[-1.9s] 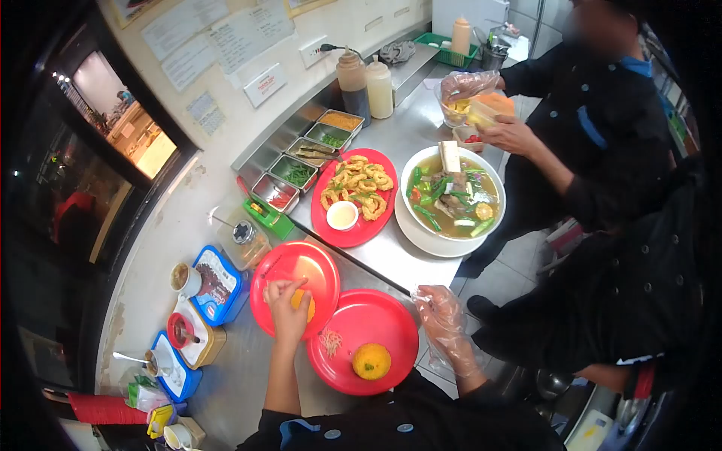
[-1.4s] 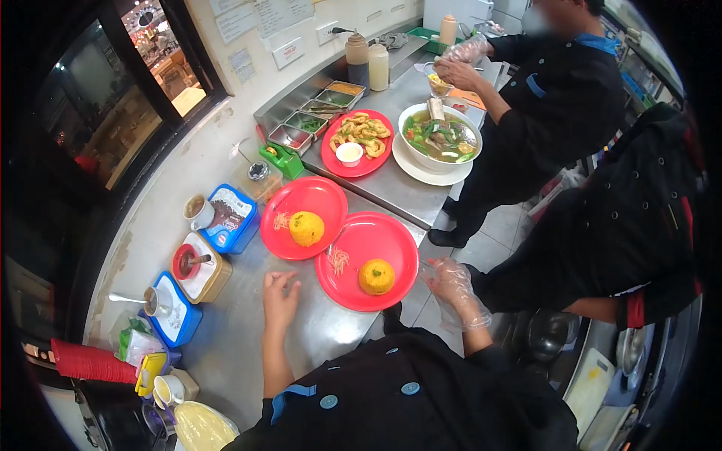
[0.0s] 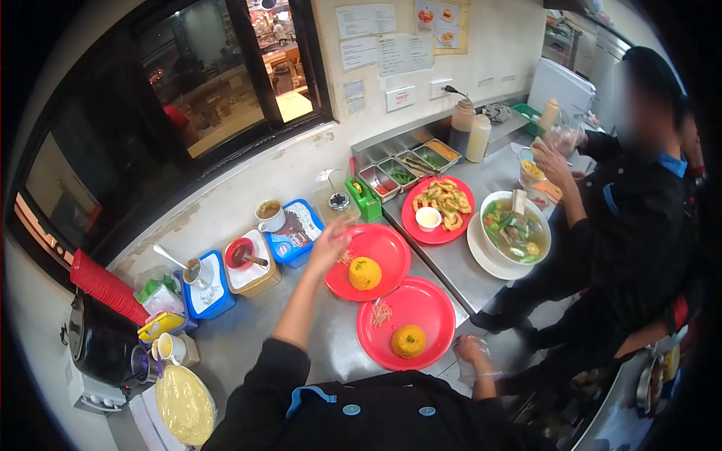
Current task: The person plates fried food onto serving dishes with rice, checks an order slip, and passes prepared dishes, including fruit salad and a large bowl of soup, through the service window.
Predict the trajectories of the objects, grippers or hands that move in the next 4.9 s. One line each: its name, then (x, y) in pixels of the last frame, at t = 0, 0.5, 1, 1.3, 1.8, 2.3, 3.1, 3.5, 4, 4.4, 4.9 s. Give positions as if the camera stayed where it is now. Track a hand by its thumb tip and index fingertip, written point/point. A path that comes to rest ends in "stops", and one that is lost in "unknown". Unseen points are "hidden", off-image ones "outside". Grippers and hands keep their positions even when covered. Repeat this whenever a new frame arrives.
small white order slip: (324, 177) (344, 137) (388, 171) (393, 154) (363, 196) hidden hidden hidden hidden hidden hidden
large handwritten order slip: hidden hidden outside outside outside (431, 151) (440, 288) (458, 268) (468, 274) (463, 281) (473, 282)
left hand: (349, 234)/(341, 215) (326, 142)/(324, 138) (367, 169)/(373, 139) (392, 145)/(396, 127) (370, 187)/(368, 172) (387, 148)/(379, 145) (426, 260)/(426, 245) (393, 206)/(391, 199) (368, 195)/(352, 198) (375, 203)/(363, 206) (375, 203)/(369, 204)
right hand: (457, 341)/(459, 340) (441, 352)/(442, 352) (502, 204)/(502, 218) outside outside (468, 218)/(448, 202) (461, 277)/(456, 273) (474, 265)/(472, 262) (482, 269)/(481, 267) (478, 277)/(475, 276) (486, 280)/(484, 279)

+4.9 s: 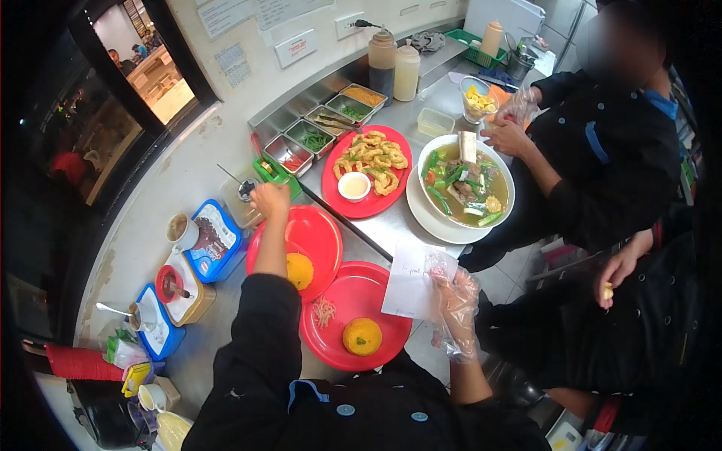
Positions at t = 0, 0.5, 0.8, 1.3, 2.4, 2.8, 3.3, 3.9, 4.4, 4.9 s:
large handwritten order slip: (417, 280) (375, 295) (359, 301) (340, 302) (341, 305) (350, 318) (314, 278) hidden hidden hidden
left hand: (286, 184)/(280, 188) (365, 253)/(364, 247) (344, 260)/(341, 251) (308, 250)/(304, 248) (327, 264)/(326, 255) (321, 281)/(315, 274) (280, 282)/(269, 269) (295, 262)/(279, 248) (267, 338)/(255, 331) (149, 161)/(141, 146)
right hand: (436, 270)/(434, 266) (399, 271)/(396, 266) (383, 276)/(380, 272) (364, 274)/(363, 272) (361, 290)/(365, 284) (372, 304)/(375, 288) (348, 286)/(340, 255) unknown

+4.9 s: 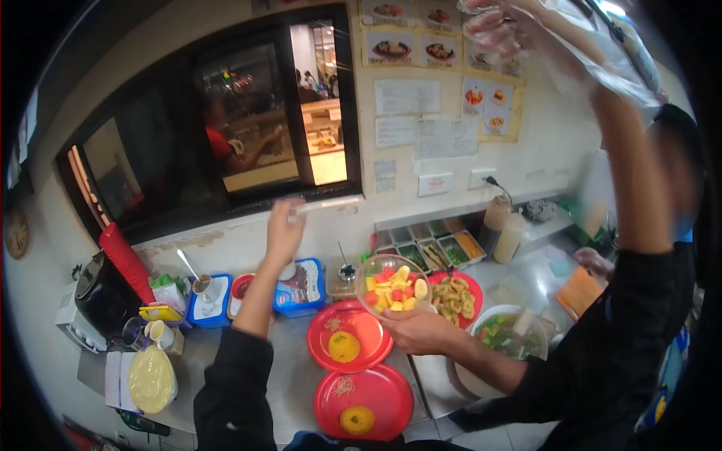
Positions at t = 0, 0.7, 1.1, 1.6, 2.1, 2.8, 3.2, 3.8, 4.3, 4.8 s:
large handwritten order slip: hidden hidden hidden hidden hidden hidden hidden outside (293, 260) (263, 298)
glass bowl of fruit salad: (394, 289) (394, 289) (394, 289) (394, 289) (242, 261) (262, 173) stops
black-framed sliding window pane: (243, 124) (240, 157) (244, 134) (170, 154) stops
left hand: (303, 217)/(303, 203) (305, 189)/(316, 176) (290, 181)/(298, 171) (239, 351)/(243, 348) (228, 257)/(237, 262) (252, 161)/(259, 161) (259, 329)/(268, 308) (286, 389)/(292, 368) (275, 286)/(268, 266) (254, 308)/(257, 302)
right hand: (458, 186)/(457, 159) (281, 393)/(275, 402) (373, 417)/(372, 409) outside outside outside (439, 433)/(435, 443) outside (319, 291)/(317, 280) (289, 312)/(287, 307)

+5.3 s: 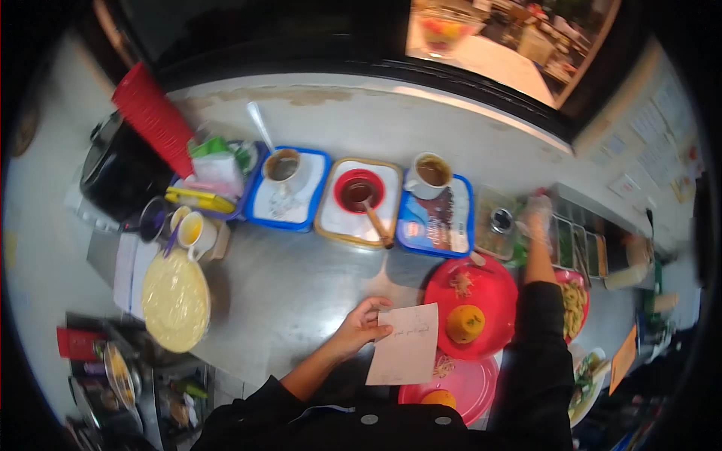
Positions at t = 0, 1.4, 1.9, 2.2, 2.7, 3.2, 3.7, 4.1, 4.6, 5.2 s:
large handwritten order slip: (404, 344) (396, 318) (521, 211) (504, 209) stops
red pen: (539, 198) (436, 352) (497, 389) (501, 380) (490, 392) (433, 432) (389, 432) (392, 422) (396, 410) (384, 408)
left hand: (391, 325)/(392, 302) (384, 317)/(394, 307) (526, 205)/(525, 185) (502, 209)/(499, 182) (406, 323)/(411, 306) (385, 319)/(383, 302) stops
right hand: (526, 205)/(529, 202) (433, 344)/(434, 341) (496, 371)/(499, 365) (500, 365)/(503, 362) (492, 384)/(496, 383) (429, 431)/(435, 425) (386, 444)/(393, 435) (387, 436)/(395, 425) (401, 435)/(402, 427) (404, 437)/(402, 423)

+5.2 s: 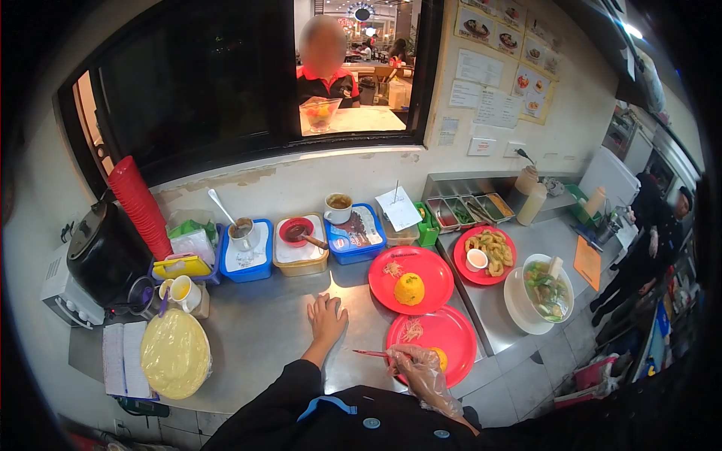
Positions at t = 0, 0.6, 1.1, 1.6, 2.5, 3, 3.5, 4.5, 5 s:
glass bowl of fruit salad: (319, 113) (319, 113) (319, 113) (319, 113) (365, 101) (527, 178) (584, 263) (574, 267) (574, 267)
red pen: (375, 353) (394, 332) (428, 198) (426, 196) stops
left hand: (346, 309)/(338, 298) (345, 309)/(339, 297) (345, 306)/(339, 295) (344, 307)/(337, 295) (344, 308)/(337, 298) (346, 310)/(341, 298) (347, 311)/(343, 298) (347, 309)/(342, 298) (357, 317)/(353, 303)
right hand: (398, 352)/(392, 349) (418, 324)/(412, 323) (423, 200)/(431, 187) (349, 113)/(350, 122) (382, 98)/(377, 98) (555, 179)/(552, 182) (592, 267)/(589, 267) (519, 376)/(513, 377) (439, 410)/(442, 409)

